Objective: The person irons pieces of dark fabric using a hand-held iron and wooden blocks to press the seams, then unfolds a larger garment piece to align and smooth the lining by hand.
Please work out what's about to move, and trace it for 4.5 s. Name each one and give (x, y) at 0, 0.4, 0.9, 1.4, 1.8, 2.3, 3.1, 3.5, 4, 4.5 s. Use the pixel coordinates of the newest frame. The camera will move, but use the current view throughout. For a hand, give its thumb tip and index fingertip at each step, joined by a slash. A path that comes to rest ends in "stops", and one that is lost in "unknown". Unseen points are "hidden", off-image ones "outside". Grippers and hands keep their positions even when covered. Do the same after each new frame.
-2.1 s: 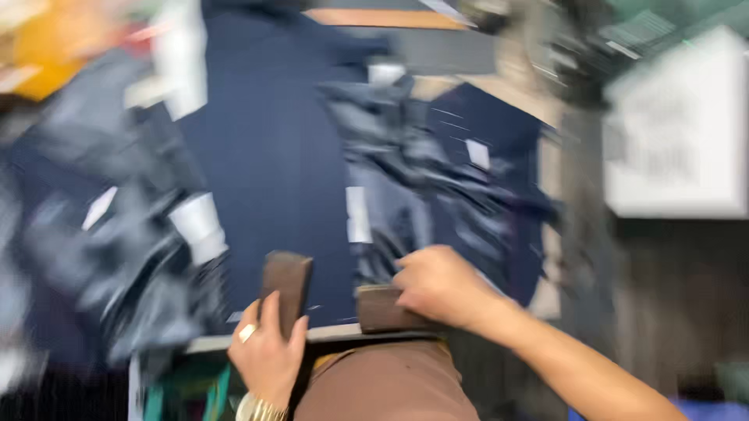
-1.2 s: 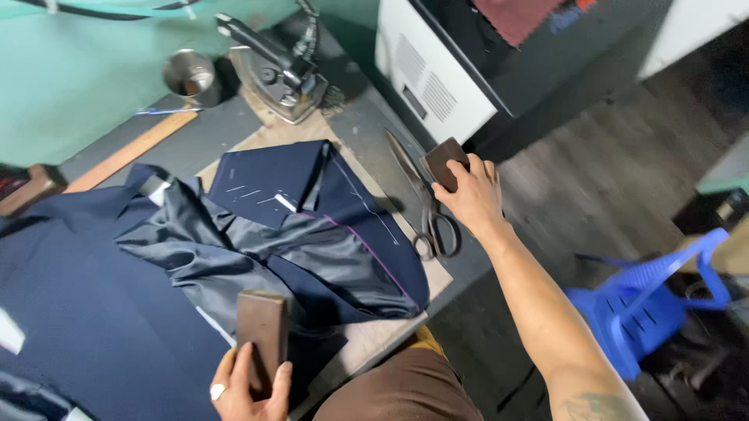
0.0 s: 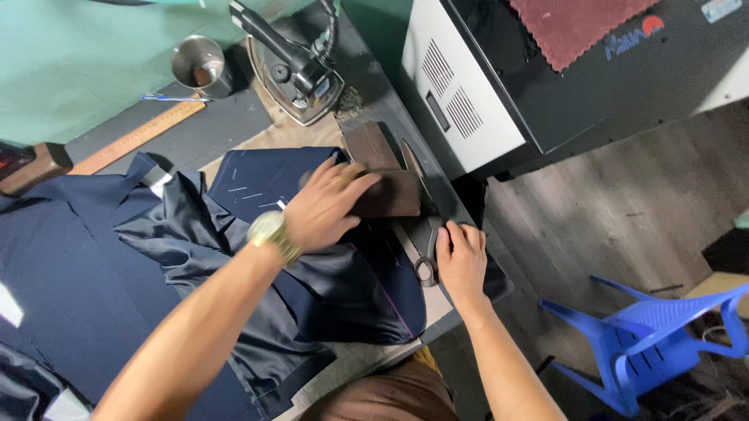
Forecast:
navy jacket with satin lining: (129, 292) (129, 292) (175, 340) (187, 343) (182, 336) (164, 299) (168, 284) (164, 324) (182, 336) (173, 344)
wooden pressing block with small hole: (369, 194) (390, 163) (393, 153) stops
large metal tailor's scissors: (431, 220) (450, 226) (423, 232) stops
left hand: (356, 221)/(373, 176) (345, 177)/(372, 161) outside outside outside outside outside outside outside outside
right hand: (442, 231)/(448, 225) (446, 230)/(449, 235) (287, 407)/(286, 403) outside (256, 400)/(241, 402) (222, 333)/(231, 311) (224, 306)/(232, 288) outside/(230, 420) outside/(265, 418) outside

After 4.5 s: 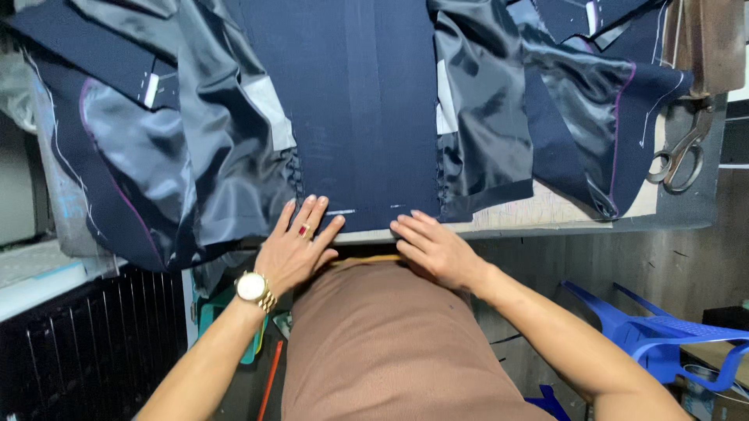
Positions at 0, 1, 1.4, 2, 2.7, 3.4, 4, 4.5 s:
navy jacket with satin lining: (357, 111) (322, 72) (329, 69) (315, 88) (319, 92) (316, 83) (326, 65) (319, 90)
wooden pressing block with small hole: (717, 42) (717, 42) (717, 42) (717, 42) (717, 42) (717, 42) (717, 42) (724, 10)
left hand: (342, 249)/(344, 217) (466, 82)/(457, 56) (408, 79)/(403, 50) (445, 96)/(451, 74) (358, 28)/(345, 33) (354, 23)/(344, 37) (373, 83)/(362, 52) (369, 1)/(365, 5)
right hand: (400, 254)/(398, 244) (394, 223)/(396, 224) (442, 180)/(439, 173) (433, 112)/(435, 110) (528, 50)/(529, 34) (474, 8)/outside (588, 51)/(590, 51) (678, 33)/outside

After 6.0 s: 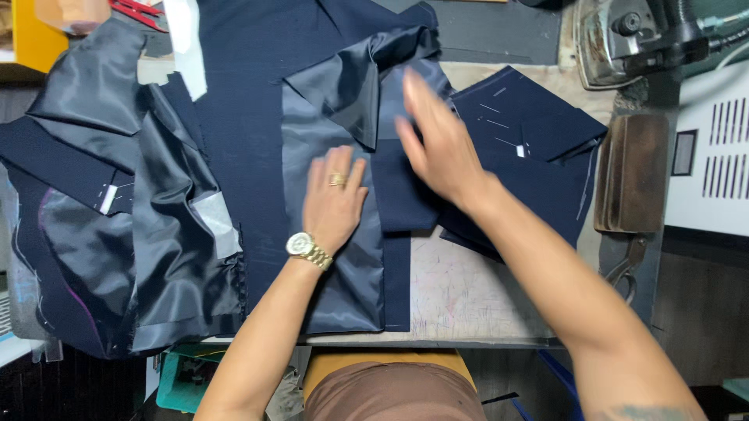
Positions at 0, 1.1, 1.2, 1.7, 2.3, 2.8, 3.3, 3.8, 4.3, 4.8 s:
navy jacket with satin lining: (281, 175) (269, 182) (269, 182) (269, 182) (269, 182) (269, 182) (269, 182) (278, 230) (278, 244) (288, 227)
wooden pressing block with small hole: (641, 173) (645, 173) (640, 184) (333, 294) (285, 214) (304, 191) stops
left hand: (365, 189)/(361, 161) (298, 234)/(280, 209) (290, 239)/(281, 215) (335, 319)/(339, 270) (325, 249)/(316, 212) (370, 277)/(374, 250) (344, 324)/(347, 319) (369, 310)/(377, 301) (368, 292)/(377, 273) (404, 165)/(405, 158)
right hand: (399, 123)/(406, 81) (621, 201)/(651, 196) (611, 226)/(641, 221) (359, 242)/(357, 233) (279, 171)/(288, 153) (381, 275)/(379, 263) (392, 336)/(390, 326) (380, 359)/(380, 349) (391, 315)/(389, 301) (402, 273)/(401, 264)

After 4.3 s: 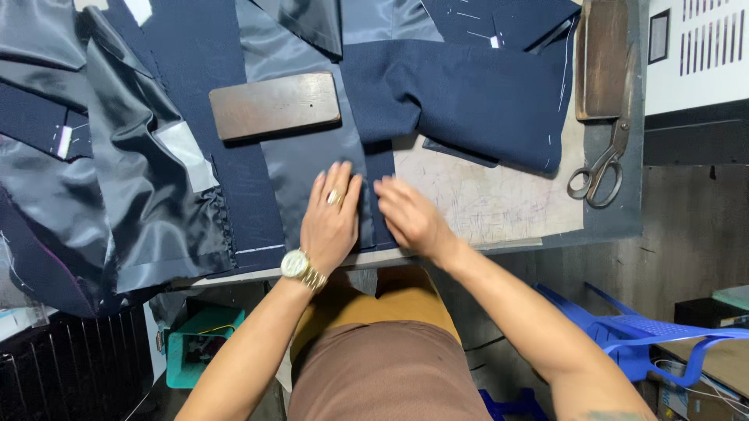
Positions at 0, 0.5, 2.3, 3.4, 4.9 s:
navy jacket with satin lining: (252, 152) (260, 134) (266, 89) (255, 119) (248, 146)
left hand: (354, 199)/(359, 175) (374, 57)/(374, 49) (321, 154)/(335, 140) (341, 96)/(346, 82) (304, 138)/(307, 120)
right hand: (379, 214)/(376, 202) (386, 178)/(384, 168) outside (430, 115)/(428, 114) (381, 174)/(381, 166)

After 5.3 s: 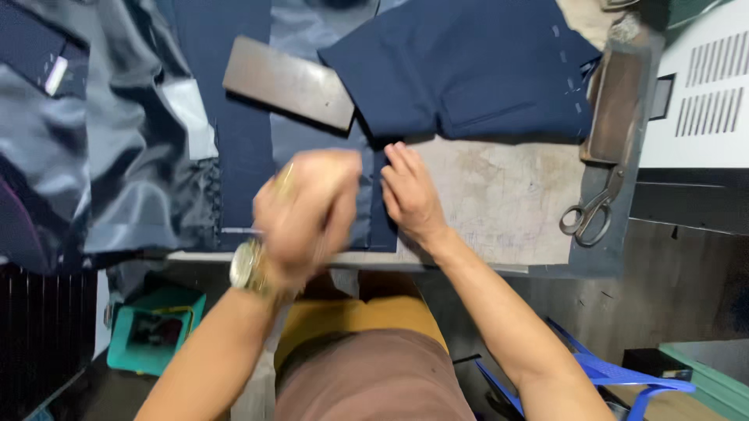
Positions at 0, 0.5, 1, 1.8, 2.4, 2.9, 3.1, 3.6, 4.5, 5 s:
dark wooden pressing block: (613, 105) (613, 105) (613, 105) (613, 105) (613, 105) (627, 104) (399, 237) (376, 162) (350, 239) (348, 222)
wooden pressing block with small hole: (289, 84) (296, 96) stops
left hand: (343, 158)/(359, 141) (310, 131)/(324, 69) (364, 168)/(368, 145) (349, 198)/(346, 168) (334, 225)/(336, 199) (335, 227)/(334, 203) (397, 265)/(402, 220) (364, 195)/(378, 148) (337, 262)/(360, 235) (373, 236)/(374, 218)
right hand: (379, 176)/(380, 165) (361, 178)/(359, 165) (382, 177)/(381, 161) (381, 224)/(383, 202) (577, 140)/(593, 117) (580, 144)/(595, 139) (412, 254)/(413, 238) (360, 275)/(365, 259) (470, 185)/(468, 178) outside

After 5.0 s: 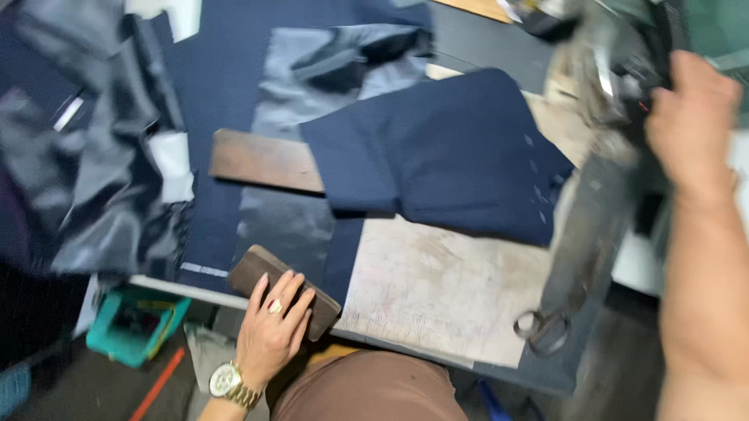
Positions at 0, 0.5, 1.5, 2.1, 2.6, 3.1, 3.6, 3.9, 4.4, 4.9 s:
dark wooden pressing block: (284, 291) (272, 298) (266, 300) (300, 273) (266, 299) (266, 299) (266, 299) (266, 299) (264, 299) (215, 283)
steam iron with hose: (626, 76) (534, 141) (348, 272) (354, 343) (386, 315) (358, 253) (353, 248) (353, 253) (345, 278) (342, 315)
left hand: (308, 308)/(313, 291) (305, 312)/(308, 292) (264, 325)/(288, 305) (303, 300)/(324, 277) (265, 239)/(277, 226) (243, 232)/(250, 216) (238, 230)/(245, 214) (260, 307)/(267, 275) (259, 319)/(275, 297) (204, 308)/(206, 278)

